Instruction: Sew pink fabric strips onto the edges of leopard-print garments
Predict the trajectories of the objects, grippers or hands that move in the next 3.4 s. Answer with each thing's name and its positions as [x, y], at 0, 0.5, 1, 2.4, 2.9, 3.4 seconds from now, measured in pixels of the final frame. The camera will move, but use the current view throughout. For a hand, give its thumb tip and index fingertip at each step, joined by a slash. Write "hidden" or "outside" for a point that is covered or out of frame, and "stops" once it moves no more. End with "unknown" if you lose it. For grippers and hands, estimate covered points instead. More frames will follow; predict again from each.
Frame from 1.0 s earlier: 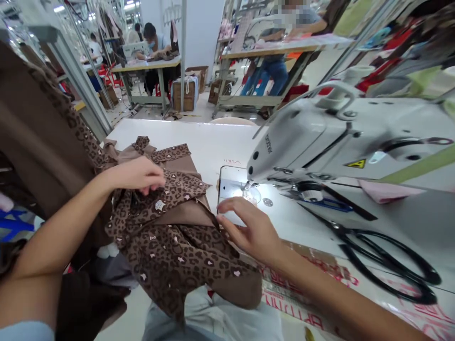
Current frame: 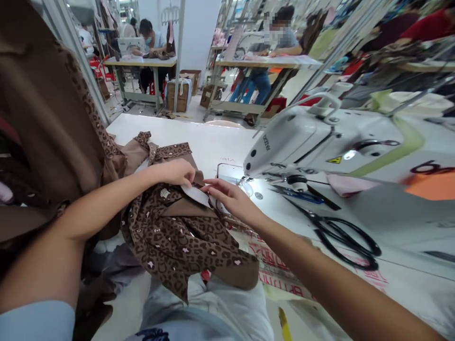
brown leopard-print garment: [174, 223] [176, 219] [176, 219] [189, 217] [188, 222] [194, 227]
left hand: [190, 189]/[190, 187] [191, 141]/[189, 145] [149, 197]/[152, 194] [239, 191]/[228, 189] [231, 188]/[233, 187] [245, 211]/[248, 196]
right hand: [208, 189]/[203, 184] [211, 199]/[205, 186] [191, 187]/[188, 190] [264, 264]/[244, 260] [270, 236]/[243, 231] [291, 237]/[284, 254]

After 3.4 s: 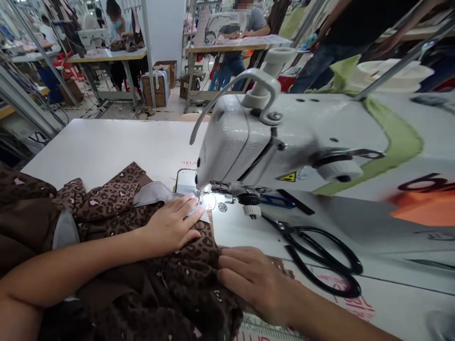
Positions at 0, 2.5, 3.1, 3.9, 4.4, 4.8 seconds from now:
brown leopard-print garment: [139, 265] [108, 289] stops
curved pink fabric strip: hidden [218, 311] [212, 309] [207, 330] [192, 287] outside
left hand: [201, 233]/[205, 212] [154, 277]/[170, 271] [122, 261]/[145, 260] [148, 275]/[142, 272] [147, 216]/[151, 218] [170, 202]/[165, 200]
right hand: [235, 288]/[236, 301] [256, 322]/[244, 298] [265, 327]/[253, 303] outside/[256, 332] outside/[178, 323] unknown

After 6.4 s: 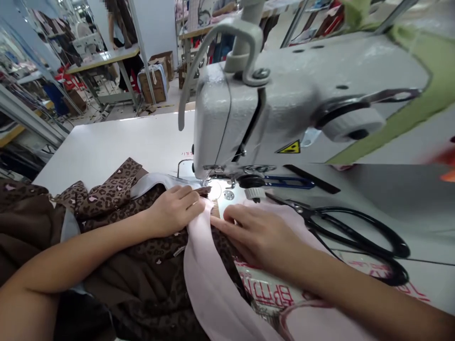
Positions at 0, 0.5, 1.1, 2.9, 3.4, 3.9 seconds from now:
brown leopard-print garment: [135, 256] [135, 256] [136, 259] [138, 246] [136, 252] [137, 251]
curved pink fabric strip: [235, 317] [235, 323] [229, 319] [221, 303] [224, 312] [226, 315]
right hand: [225, 228]/[211, 222] [227, 235]/[210, 229] [223, 209]/[212, 199] [214, 205]/[211, 205] [219, 209]/[212, 205] [218, 198]/[212, 194]

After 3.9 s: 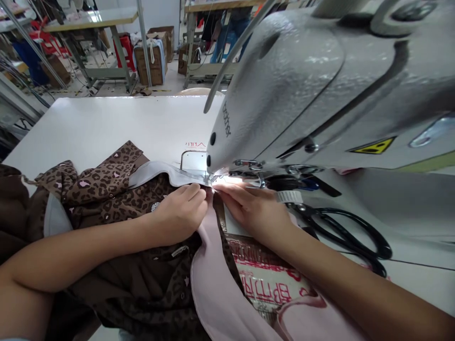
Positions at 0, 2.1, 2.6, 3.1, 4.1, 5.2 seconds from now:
brown leopard-print garment: [135, 251] [135, 243] [135, 239] [130, 225] [118, 246] [125, 232]
curved pink fabric strip: [231, 317] [234, 309] [233, 306] [246, 307] [232, 288] [224, 304]
left hand: [204, 207]/[203, 206] [210, 223]/[216, 214] [211, 226]/[217, 218] [218, 236]/[216, 232] [170, 236]/[178, 190] [194, 299]/[200, 287]

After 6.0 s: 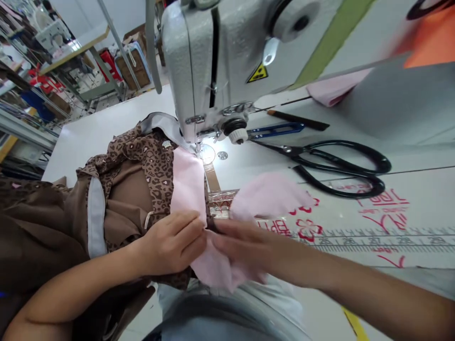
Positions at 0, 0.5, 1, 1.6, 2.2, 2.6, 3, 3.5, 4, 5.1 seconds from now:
brown leopard-print garment: [135, 194] [136, 201] [136, 197] [137, 193] [139, 198] [137, 198] [140, 209] [141, 205] stops
curved pink fabric strip: [217, 260] [222, 255] [222, 252] [219, 251] [220, 254] [210, 245] stops
left hand: [206, 240]/[204, 238] [205, 239]/[214, 228] [208, 245]/[209, 239] [207, 240]/[209, 233] [206, 252]/[214, 237] [196, 229]/[197, 204] [170, 192]/[169, 161] [191, 185]/[190, 185] [194, 179]/[202, 172] [191, 188]/[206, 179]
right hand: [208, 235]/[198, 238] [236, 238]/[220, 232] [234, 230]/[218, 221] [227, 224]/[225, 232] [233, 232]/[215, 224] [228, 232]/[212, 226] [230, 235]/[209, 225] [229, 234]/[207, 224] [230, 232]/[208, 222] [232, 232]/[213, 223]

